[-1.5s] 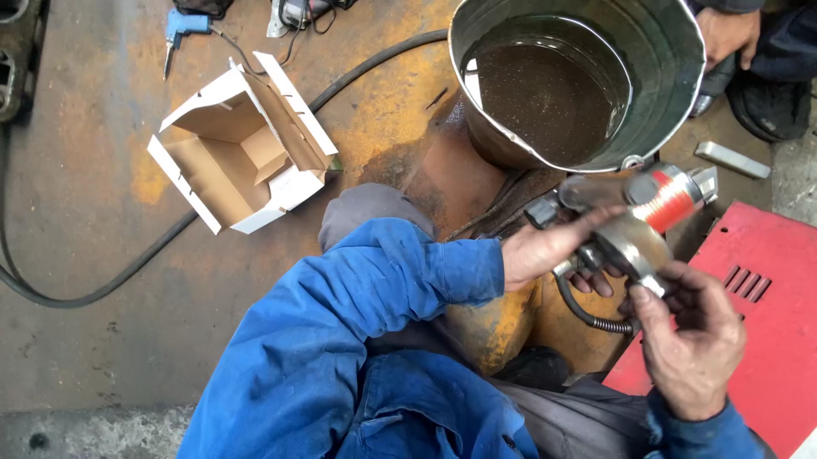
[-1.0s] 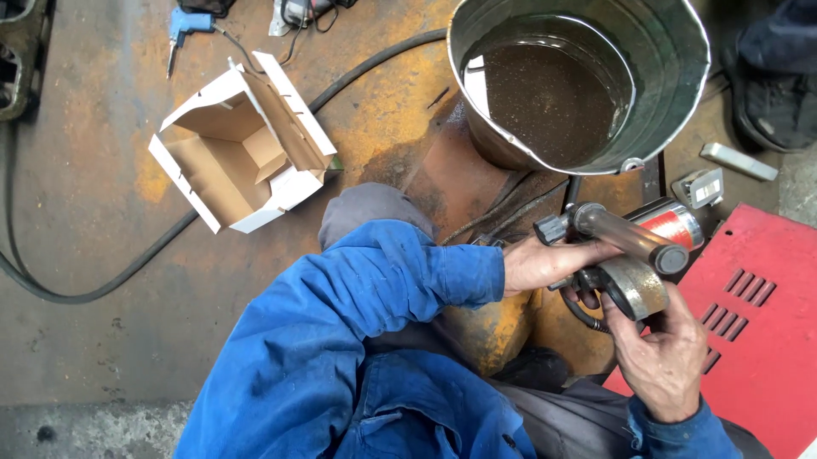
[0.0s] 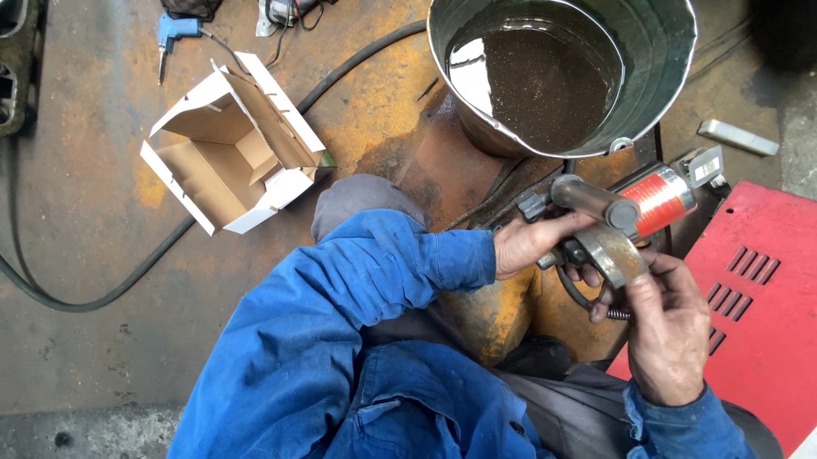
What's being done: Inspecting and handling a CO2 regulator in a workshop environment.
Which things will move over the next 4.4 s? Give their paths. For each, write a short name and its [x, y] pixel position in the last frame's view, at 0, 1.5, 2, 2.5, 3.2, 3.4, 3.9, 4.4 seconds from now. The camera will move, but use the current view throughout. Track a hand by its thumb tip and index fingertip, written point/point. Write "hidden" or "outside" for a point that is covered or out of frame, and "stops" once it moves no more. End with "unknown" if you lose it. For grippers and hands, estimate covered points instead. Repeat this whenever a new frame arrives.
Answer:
metal CO2 regulator with red label: [610, 229] [597, 213] [593, 212] [589, 213] [570, 230] [567, 222] [571, 228] [573, 230]
left hand: [589, 214]/[610, 234] [579, 202]/[600, 223] [576, 195]/[597, 218] [571, 198]/[593, 219] [562, 208]/[582, 224] [560, 198]/[584, 227] [562, 200]/[587, 233] [563, 205]/[586, 234]
right hand: [632, 272]/[628, 256] [609, 281]/[621, 249] [612, 278]/[620, 248] [629, 270]/[607, 264] [624, 271]/[583, 275] [601, 272]/[583, 276] [583, 290]/[609, 273] [582, 291]/[604, 271]

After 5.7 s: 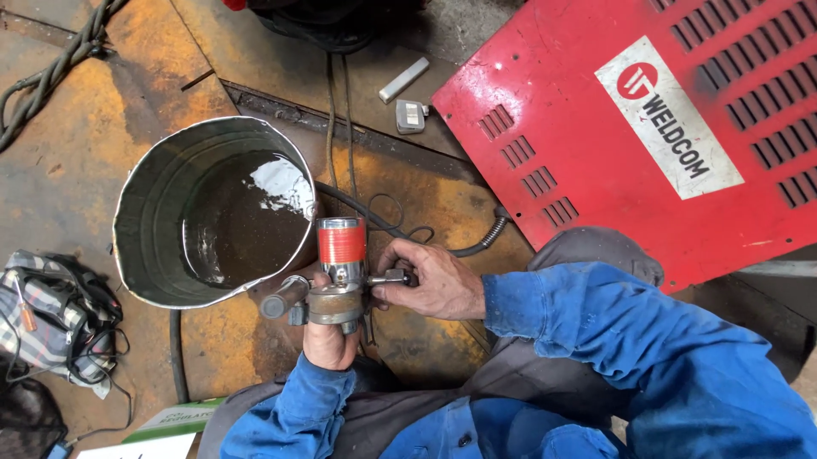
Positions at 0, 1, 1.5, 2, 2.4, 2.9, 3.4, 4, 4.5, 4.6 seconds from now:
left hand: [314, 279]/[351, 267] [316, 288]/[349, 269] [313, 295]/[355, 272] [315, 287]/[346, 268] [307, 292]/[341, 266] [294, 292]/[335, 264] stops
right hand: [378, 294]/[386, 273] [383, 296]/[377, 277] [381, 268]/[379, 277] [379, 279]/[380, 275] [381, 294]/[378, 269] [387, 296]/[374, 270] [384, 304]/[371, 273] [384, 294]/[372, 271] stops

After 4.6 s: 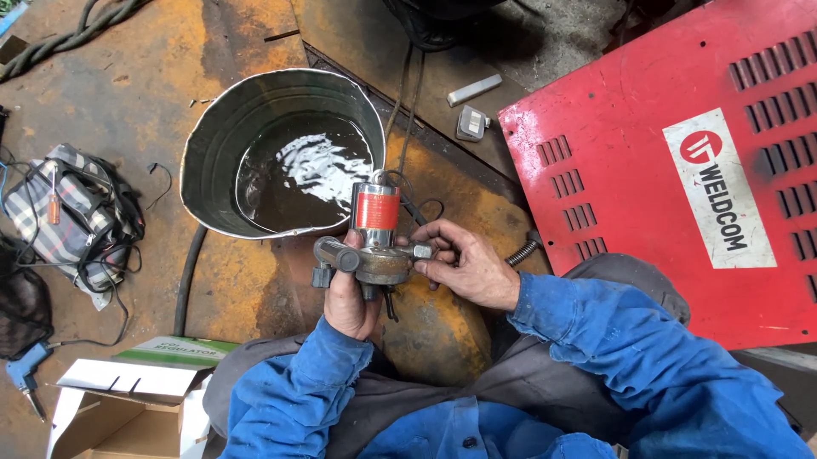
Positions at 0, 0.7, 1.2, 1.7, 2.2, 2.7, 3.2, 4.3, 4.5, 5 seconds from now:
metal CO2 regulator with red label: [377, 241] [375, 242] [375, 241] [374, 241] [375, 239] [382, 235] [387, 232] [388, 230] [393, 235] [394, 240]
left hand: [348, 238]/[379, 223] [346, 239]/[382, 226] [346, 238]/[380, 224] [346, 234]/[385, 226] [347, 234]/[384, 224] [361, 231]/[392, 221] [367, 225]/[400, 223] [369, 225]/[401, 223] [373, 230]/[404, 230] [373, 237]/[398, 233]

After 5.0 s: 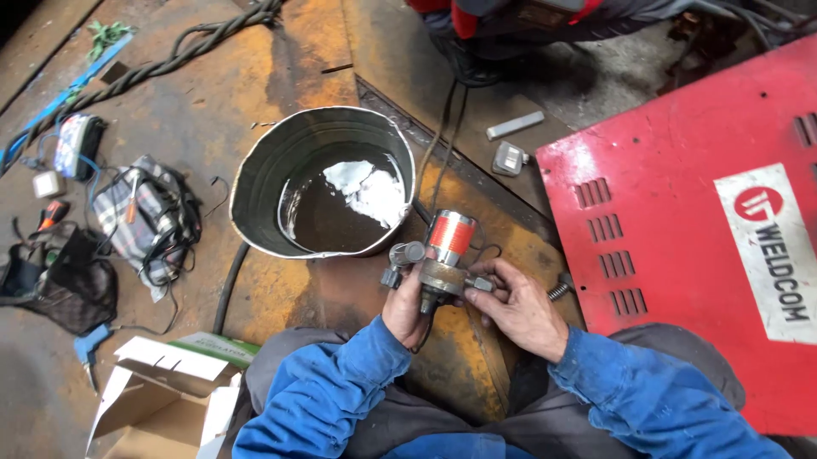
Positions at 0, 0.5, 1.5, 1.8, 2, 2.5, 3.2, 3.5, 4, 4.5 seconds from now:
left hand: [425, 254]/[448, 254] [419, 256]/[449, 255] [415, 250]/[447, 254] [416, 252]/[451, 256] [418, 252]/[452, 253] [416, 251]/[452, 254] [414, 251]/[453, 255] stops
right hand: [470, 297]/[470, 276] [481, 276]/[469, 279] [472, 288]/[472, 266] [476, 287]/[476, 269] [479, 282]/[476, 270] [491, 261]/[473, 272] [486, 268]/[475, 266] [483, 271]/[475, 267] [480, 278]/[476, 267] [478, 283]/[474, 264]

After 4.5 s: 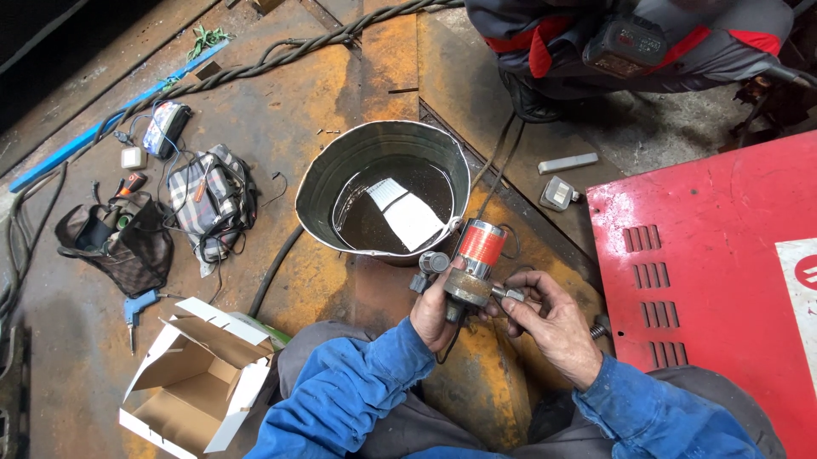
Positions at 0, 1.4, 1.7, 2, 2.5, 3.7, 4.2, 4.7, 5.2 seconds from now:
metal CO2 regulator with red label: [471, 270] [466, 271] [457, 261] [455, 265] [457, 269] [468, 269] stops
left hand: [450, 258]/[491, 277] [450, 259]/[486, 278] [443, 254]/[480, 272] [440, 254]/[476, 272] [442, 258]/[477, 277] [456, 258]/[481, 260] [456, 257]/[481, 256] [452, 259]/[478, 260] [452, 264]/[472, 261]
right hand: [509, 303]/[507, 285] [503, 306]/[505, 288] [497, 297]/[500, 277] [496, 300]/[499, 280] [497, 304]/[499, 283] [502, 296]/[501, 278] [500, 291]/[501, 274] [502, 286]/[502, 274] [496, 289]/[492, 279]

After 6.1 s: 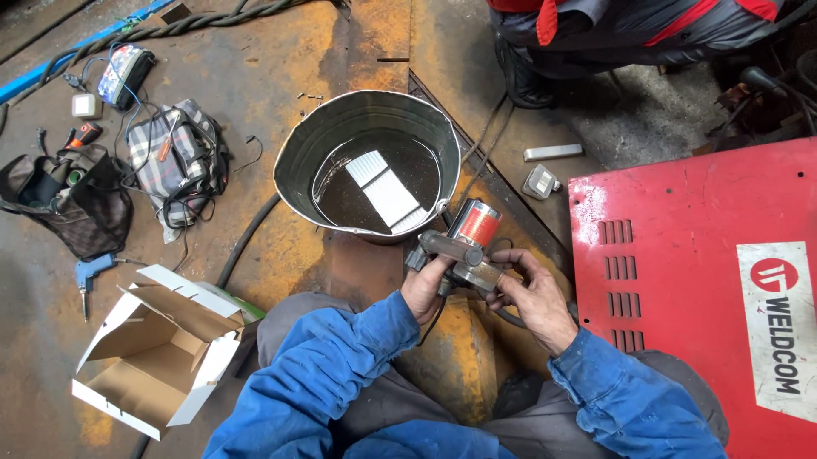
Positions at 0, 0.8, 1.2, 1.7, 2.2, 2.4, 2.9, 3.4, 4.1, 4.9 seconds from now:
left hand: [451, 250]/[465, 245] [452, 244]/[469, 245] [452, 243]/[470, 243] [451, 245]/[469, 243] [453, 243]/[469, 244] [451, 243]/[467, 243] [451, 241]/[469, 243] [452, 242]/[469, 240] [450, 242]/[466, 240] [448, 228]/[474, 236]
right hand: [498, 276]/[494, 262] [502, 272]/[497, 257] [505, 264]/[496, 260] [505, 268]/[497, 259] [504, 266]/[495, 258] [499, 271]/[496, 254] [501, 271]/[495, 255] [504, 268]/[495, 254] [509, 259]/[495, 256] [489, 271]/[485, 256]

